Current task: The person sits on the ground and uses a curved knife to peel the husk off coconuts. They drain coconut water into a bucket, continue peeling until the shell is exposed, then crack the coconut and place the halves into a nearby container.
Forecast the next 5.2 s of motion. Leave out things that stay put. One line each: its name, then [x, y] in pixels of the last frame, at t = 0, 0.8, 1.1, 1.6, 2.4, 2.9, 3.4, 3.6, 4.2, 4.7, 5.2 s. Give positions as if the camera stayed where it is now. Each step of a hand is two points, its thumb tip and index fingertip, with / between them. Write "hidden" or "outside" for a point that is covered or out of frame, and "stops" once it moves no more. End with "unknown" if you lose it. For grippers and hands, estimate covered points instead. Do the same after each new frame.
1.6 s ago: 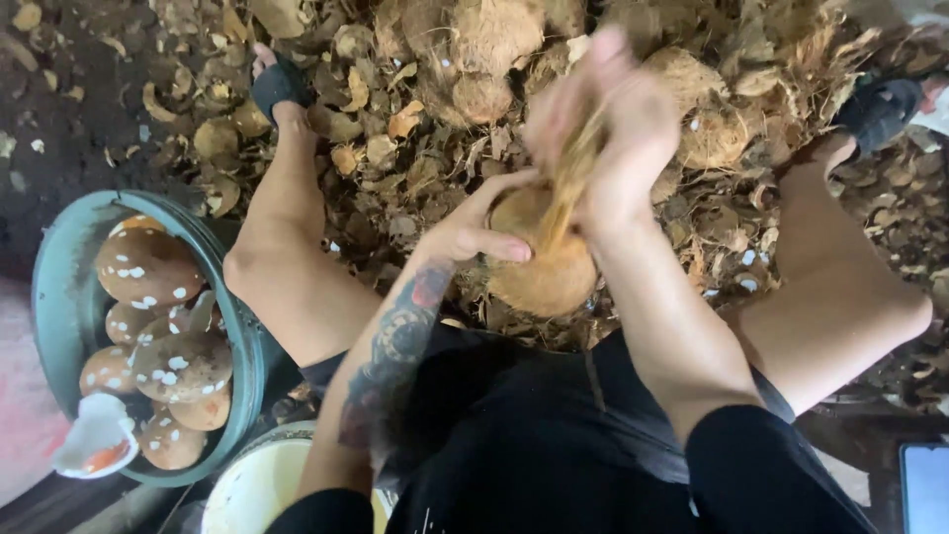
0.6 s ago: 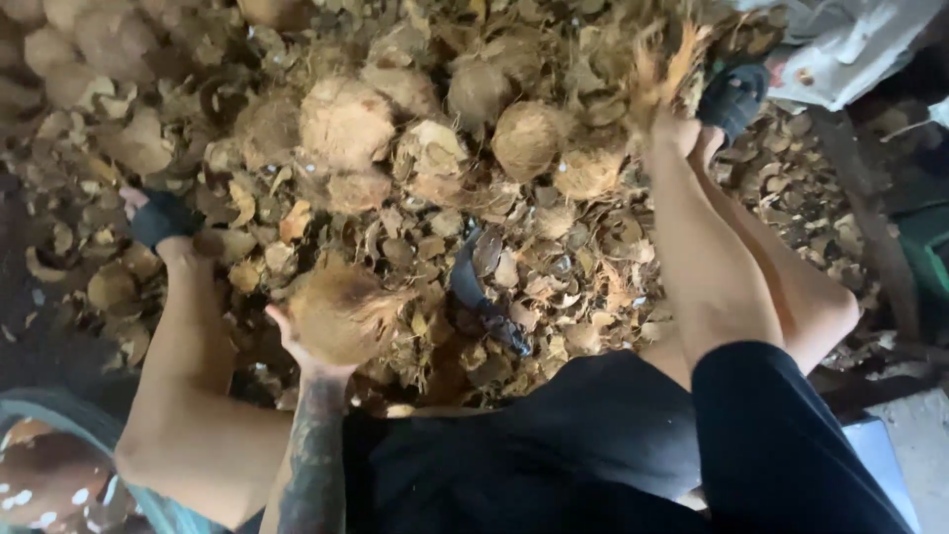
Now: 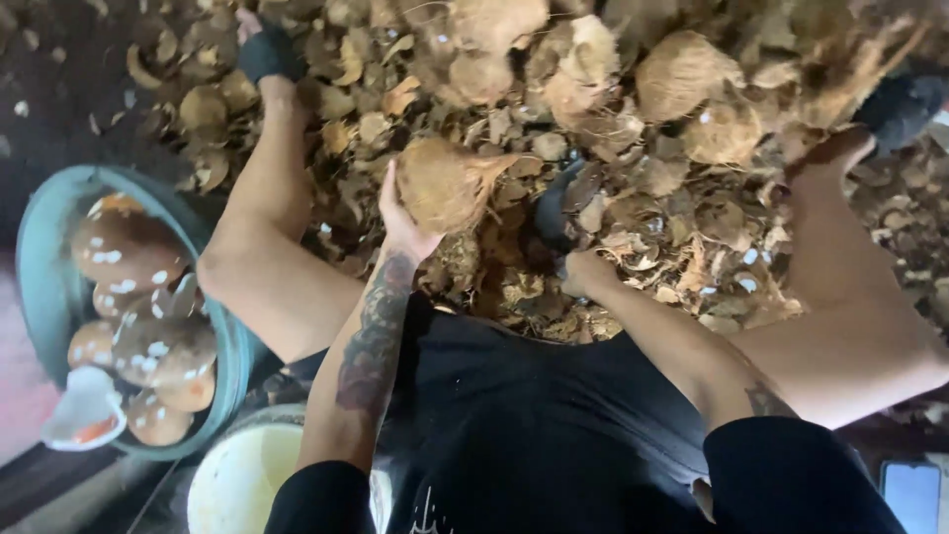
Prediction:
brown coconut: [440, 184] [453, 196] [447, 193] [450, 195] [449, 191] [447, 200] [463, 184] [456, 206] [447, 194] [450, 190] [448, 200]
curved knife: [555, 223] [586, 361] [484, 292] [493, 279] [486, 270] [633, 435] [495, 298] [455, 290] [529, 274] [601, 524] [474, 317]
left hand: [391, 156]/[427, 151] [408, 166]/[448, 161] [413, 169]/[445, 166] [419, 161]/[443, 170] [412, 167]/[451, 169] [412, 168]/[441, 178] [428, 158]/[448, 143] [429, 174]/[470, 181] [399, 165]/[435, 159] [393, 163]/[442, 155] [415, 168]/[442, 170]
right hand: [563, 291]/[576, 282] [565, 325]/[583, 328] [516, 321]/[526, 323] [524, 307]/[527, 315] [532, 305]/[539, 308] [532, 313]/[536, 313] [504, 331]/[518, 355] [494, 335]/[506, 346] [540, 315]/[545, 328] [556, 404]/[554, 407] [509, 349]/[523, 363]

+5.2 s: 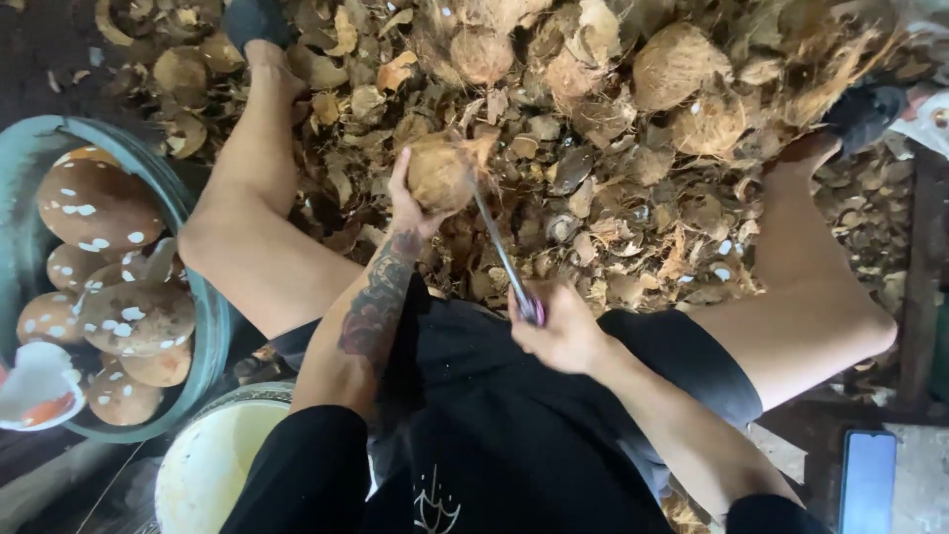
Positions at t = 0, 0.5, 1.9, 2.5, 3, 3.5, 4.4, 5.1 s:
brown coconut: [442, 175] [449, 173] [445, 150] [439, 173] [445, 184] [443, 186] [449, 181] [459, 196]
curved knife: [501, 249] [524, 219] [560, 226] [528, 222] [519, 249] [541, 260] [648, 205] [660, 347]
left hand: [411, 137]/[435, 145] [410, 136]/[440, 141] [365, 129]/[434, 110] [396, 126]/[439, 128] [430, 144]/[453, 153] [413, 144]/[444, 152] [424, 149]/[448, 157] [440, 159]/[459, 167]
right hand: [506, 316]/[520, 331] [525, 283]/[530, 297] [549, 282]/[558, 275] [534, 287]/[546, 301] [530, 297]/[537, 312] [529, 279]/[539, 297] [548, 261]/[552, 281] [543, 288]/[538, 295]

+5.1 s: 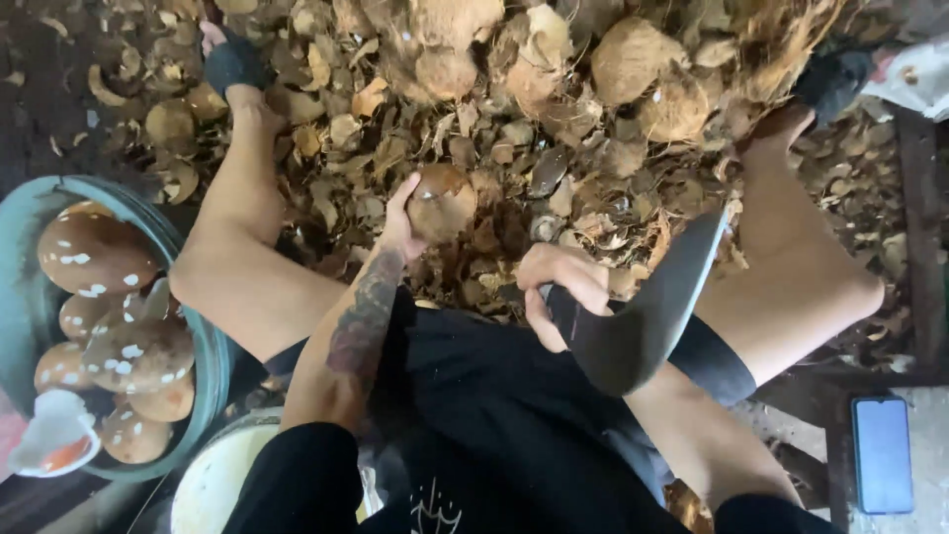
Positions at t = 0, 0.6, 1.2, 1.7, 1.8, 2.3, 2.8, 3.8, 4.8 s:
brown coconut: [440, 203] [436, 200] [429, 194] [430, 198] [435, 206] [429, 178] [415, 178] [413, 186] [427, 179]
curved knife: [641, 326] [739, 355] [741, 353] [610, 194] [666, 331] [477, 231] [472, 220] [580, 201] [510, 245]
left hand: [417, 170]/[438, 176] [408, 161]/[431, 173] [395, 161]/[428, 165] [405, 162]/[433, 168] [412, 169]/[435, 176] [392, 152]/[418, 145] [385, 155]/[411, 156] [381, 157]/[412, 156] [390, 157]/[418, 159]
right hand: [520, 281]/[517, 289] [522, 274]/[519, 276] [516, 263]/[518, 266] [531, 260]/[536, 256] [521, 274]/[528, 277] [490, 301]/[495, 303] [492, 279]/[503, 283] [512, 282]/[517, 300] [491, 277]/[497, 288]

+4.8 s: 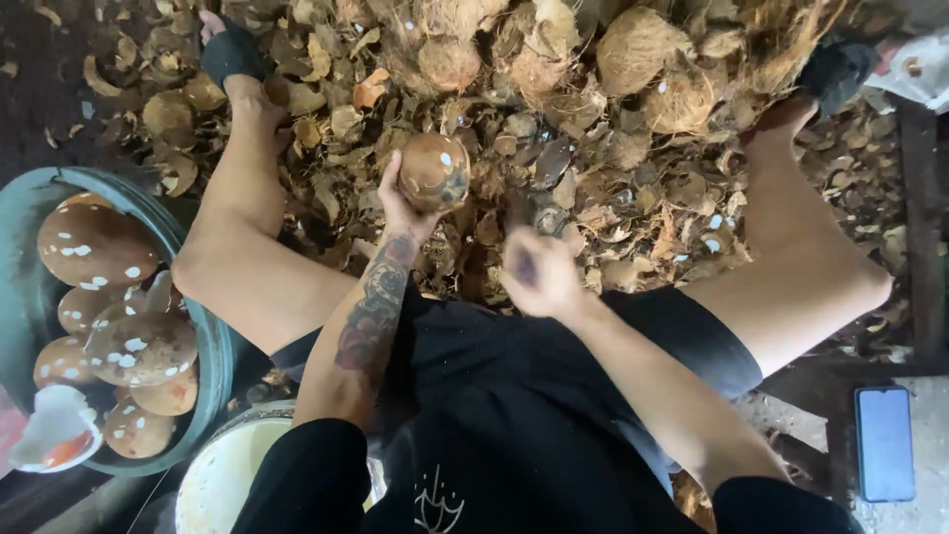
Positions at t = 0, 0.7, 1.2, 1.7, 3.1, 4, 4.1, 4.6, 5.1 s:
brown coconut: [433, 172] [438, 182] [434, 172] [449, 189] [446, 169] [434, 179] [438, 167] [435, 175] [428, 161]
curved knife: [520, 237] [496, 225] [502, 204] [603, 196] [548, 218] [715, 323] [501, 202] [711, 332] [539, 190]
left hand: [396, 150]/[424, 152] [402, 151]/[418, 149] [401, 149]/[427, 150] [424, 154]/[442, 170] [401, 144]/[434, 142] [407, 143]/[425, 157] [405, 139]/[423, 151] [406, 140]/[423, 152] [391, 138]/[423, 141]
right hand: [501, 270]/[507, 281] [502, 282]/[512, 297] [497, 273]/[503, 286] [524, 257]/[519, 266] [539, 264]/[543, 265] [512, 264]/[521, 266] [500, 264]/[502, 264] [518, 258]/[523, 270] [519, 280]/[521, 288]

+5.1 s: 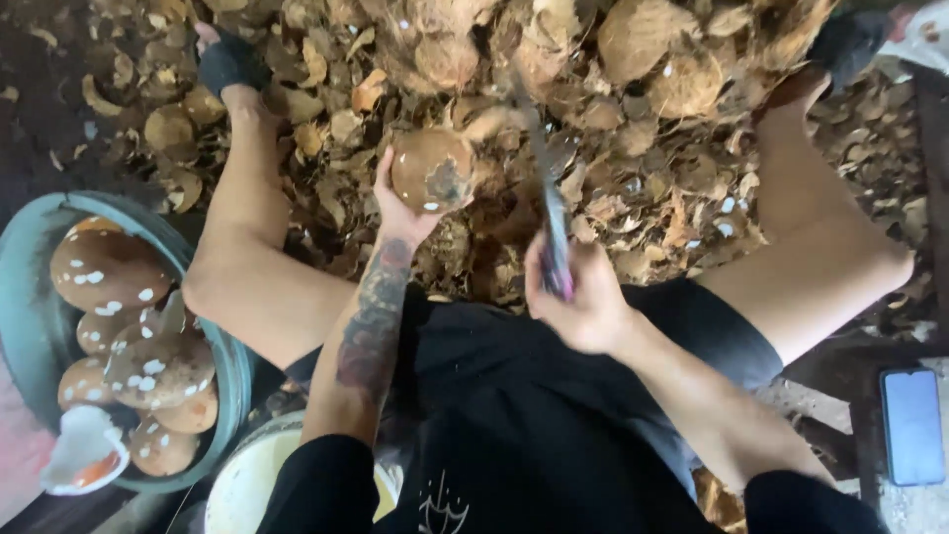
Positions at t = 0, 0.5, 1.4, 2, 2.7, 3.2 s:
brown coconut: [432, 171] [425, 188] [440, 189] [436, 173] [454, 177] [480, 142]
curved knife: [547, 200] [543, 210] [723, 337] [567, 192] [550, 184] [568, 237]
left hand: [393, 150]/[425, 151] [386, 162]/[421, 159] [421, 156]/[427, 161] [404, 149]/[413, 144] [458, 157]/[427, 156] [436, 108]/[460, 98]
right hand: [531, 290]/[534, 298] [537, 269]/[541, 289] [522, 258]/[523, 264] [523, 259]/[523, 271] [546, 228]/[563, 219] [473, 149]/[507, 110]

